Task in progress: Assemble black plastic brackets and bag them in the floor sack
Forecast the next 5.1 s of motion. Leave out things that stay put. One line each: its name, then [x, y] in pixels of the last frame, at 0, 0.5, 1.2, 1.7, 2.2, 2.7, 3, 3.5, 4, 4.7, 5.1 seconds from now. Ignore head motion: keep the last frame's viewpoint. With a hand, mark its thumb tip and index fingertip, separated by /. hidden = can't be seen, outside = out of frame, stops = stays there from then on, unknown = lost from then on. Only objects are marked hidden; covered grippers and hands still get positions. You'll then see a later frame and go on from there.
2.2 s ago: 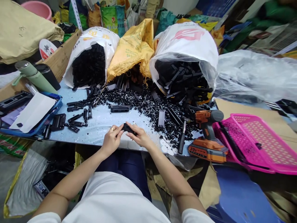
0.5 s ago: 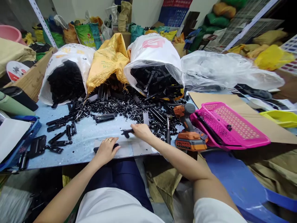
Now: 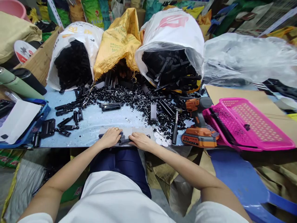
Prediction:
black ribbed plastic bracket body: [111, 136] [110, 136] [110, 133] [108, 134] [108, 129] [108, 131] [111, 134] [111, 133] [114, 130] [114, 130] [112, 131]
long black forked arm: [130, 141] [131, 140] [129, 136] [131, 136] [131, 135] [131, 134] [132, 133] [132, 132] [133, 132] [132, 132] [128, 133]
left hand: [121, 135]/[123, 131] [123, 145]/[121, 133] [123, 142]/[120, 128] [121, 141]/[119, 128] [135, 123]/[132, 116] [136, 132]/[133, 120] [122, 138]/[119, 128] [124, 138]/[120, 130] [129, 109]/[131, 105] [123, 109]/[121, 109] [96, 129]/[95, 132]
right hand: [129, 143]/[131, 140] [127, 142]/[129, 139] [125, 139]/[127, 136] [125, 138]/[127, 137] [128, 132]/[129, 131] unknown

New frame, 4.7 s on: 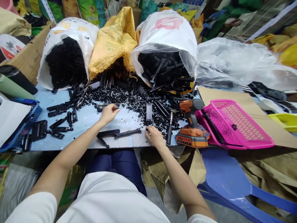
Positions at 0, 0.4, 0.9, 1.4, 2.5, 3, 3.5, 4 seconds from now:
left hand: [119, 110]/[117, 111] [91, 132]/[90, 135] [97, 132]/[93, 136] [98, 133]/[93, 136] [87, 108]/[90, 106] [91, 114]/[91, 114] [97, 129]/[96, 125] [120, 143]/[117, 133]
right hand: [147, 131]/[145, 128] [120, 129]/[117, 127] [119, 131]/[117, 129] [121, 134]/[116, 129] [120, 136]/[119, 127] [122, 139]/[119, 134] [121, 140]/[118, 132] [120, 139]/[117, 131]

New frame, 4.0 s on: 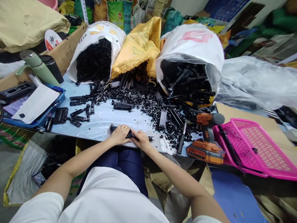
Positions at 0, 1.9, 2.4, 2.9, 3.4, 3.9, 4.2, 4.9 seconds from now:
black ribbed plastic bracket body: [123, 131] [134, 144] [121, 107] [117, 109] stops
long black forked arm: [139, 138] [138, 147] hidden hidden hidden hidden hidden hidden
black ribbed plastic bracket body: hidden hidden hidden [137, 91] [131, 126] [130, 123] [128, 127] [132, 129]
short black ball-end arm: hidden hidden hidden [91, 87] [106, 105] [118, 124] [118, 126] [126, 128]
left hand: [133, 141]/[131, 131] [133, 153]/[134, 134] [125, 110]/[127, 104] [94, 84]/[91, 83] [110, 109]/[110, 107] [120, 125]/[121, 120] [121, 125]/[123, 119] [125, 128]/[128, 130]
right hand: [133, 137]/[131, 129] [129, 123]/[123, 121] [144, 91]/[143, 89] [138, 96]/[139, 94] [135, 123]/[140, 120] [132, 121]/[130, 115] [127, 131]/[125, 121] [134, 130]/[132, 120]

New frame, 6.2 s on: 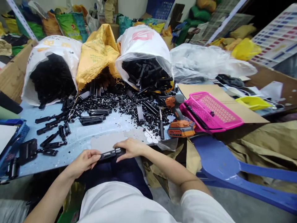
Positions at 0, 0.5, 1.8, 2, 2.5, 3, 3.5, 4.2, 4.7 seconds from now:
black ribbed plastic bracket body: [118, 153] [124, 134] [124, 136] [124, 136] [124, 136] [120, 134] [113, 133] [109, 141] [104, 143]
short black ball-end arm: [107, 155] [108, 148] hidden hidden hidden hidden hidden hidden hidden
short black ball-end arm: hidden hidden [61, 134] [61, 134] [55, 137] [97, 135] [100, 138] hidden hidden
left hand: [102, 156]/[104, 157] [103, 152]/[103, 150] [95, 141]/[95, 136] [96, 143]/[97, 137] [61, 130]/[57, 131] [98, 134]/[98, 131] [105, 138]/[105, 130] [107, 142]/[114, 139] [106, 143]/[108, 137]
right hand: [117, 163]/[113, 149] [112, 148]/[110, 142] [161, 96]/[162, 95] [123, 96]/[124, 96] [114, 92]/[119, 89] [114, 133]/[112, 126] [111, 138]/[106, 128] [141, 95]/[143, 96] [140, 90]/[139, 93]

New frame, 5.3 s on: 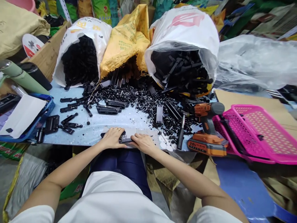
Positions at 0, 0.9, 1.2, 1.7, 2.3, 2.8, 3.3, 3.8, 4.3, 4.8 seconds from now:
black ribbed plastic bracket body: [114, 134] [123, 134] [123, 134] [122, 133] [122, 134] [121, 135] [122, 134] [116, 167] [106, 140] [127, 186]
long black forked arm: [131, 140] [138, 140] [141, 140] [141, 140] [137, 140] [137, 140] [137, 139] [129, 165] [121, 143] [135, 191]
left hand: [127, 146]/[125, 132] [135, 107]/[137, 108] [133, 111]/[133, 111] [110, 130]/[109, 131] [112, 131]/[112, 128] [116, 139]/[118, 132] [127, 131]/[121, 132] [105, 153]/[112, 162] [106, 135]/[100, 139] [112, 193]/[121, 173]
right hand: [130, 143]/[133, 139] [138, 137]/[138, 133] [149, 103]/[149, 102] [137, 117]/[137, 116] [133, 132]/[133, 134] [131, 142]/[129, 132] [134, 142]/[142, 139] [134, 159]/[123, 146] [119, 145]/[128, 141] [114, 169]/[110, 161]

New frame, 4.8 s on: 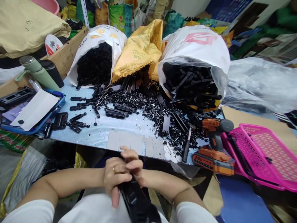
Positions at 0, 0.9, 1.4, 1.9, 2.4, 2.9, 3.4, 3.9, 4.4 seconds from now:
black ribbed plastic bracket body: [132, 195] [117, 122] stops
black ribbed plastic bracket body: hidden [135, 85] [156, 117] [139, 141] stops
short black ball-end arm: [78, 98] [76, 102] [101, 112] [119, 133] [111, 137] [118, 136] [123, 135] stops
left hand: [121, 201]/[128, 180] [82, 96]/[81, 98] [104, 114]/[105, 110] [120, 135]/[122, 130] [107, 139]/[107, 135] [108, 140]/[109, 140] [126, 148]/[127, 141] [120, 141]/[121, 137] [126, 136]/[128, 133]
right hand: [122, 175]/[117, 166] [135, 92]/[140, 90] [153, 124]/[154, 119] [137, 135]/[141, 128] [130, 139]/[133, 129] [119, 136]/[119, 132] [258, 159]/[255, 163] [282, 182]/outside [183, 140]/[182, 137]

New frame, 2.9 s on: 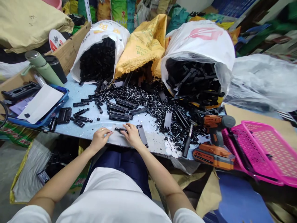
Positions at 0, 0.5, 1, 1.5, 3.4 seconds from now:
black ribbed plastic bracket body: [142, 136] [142, 136] [142, 136] [142, 136] [124, 133]
left hand: [112, 133]/[112, 134] [128, 141]/[130, 135] [123, 135]/[123, 132] [129, 131]/[130, 128] [126, 133]/[129, 128]
right hand: [122, 131]/[122, 127] [259, 153]/[256, 157] [282, 176]/outside [184, 135]/[183, 132] unknown

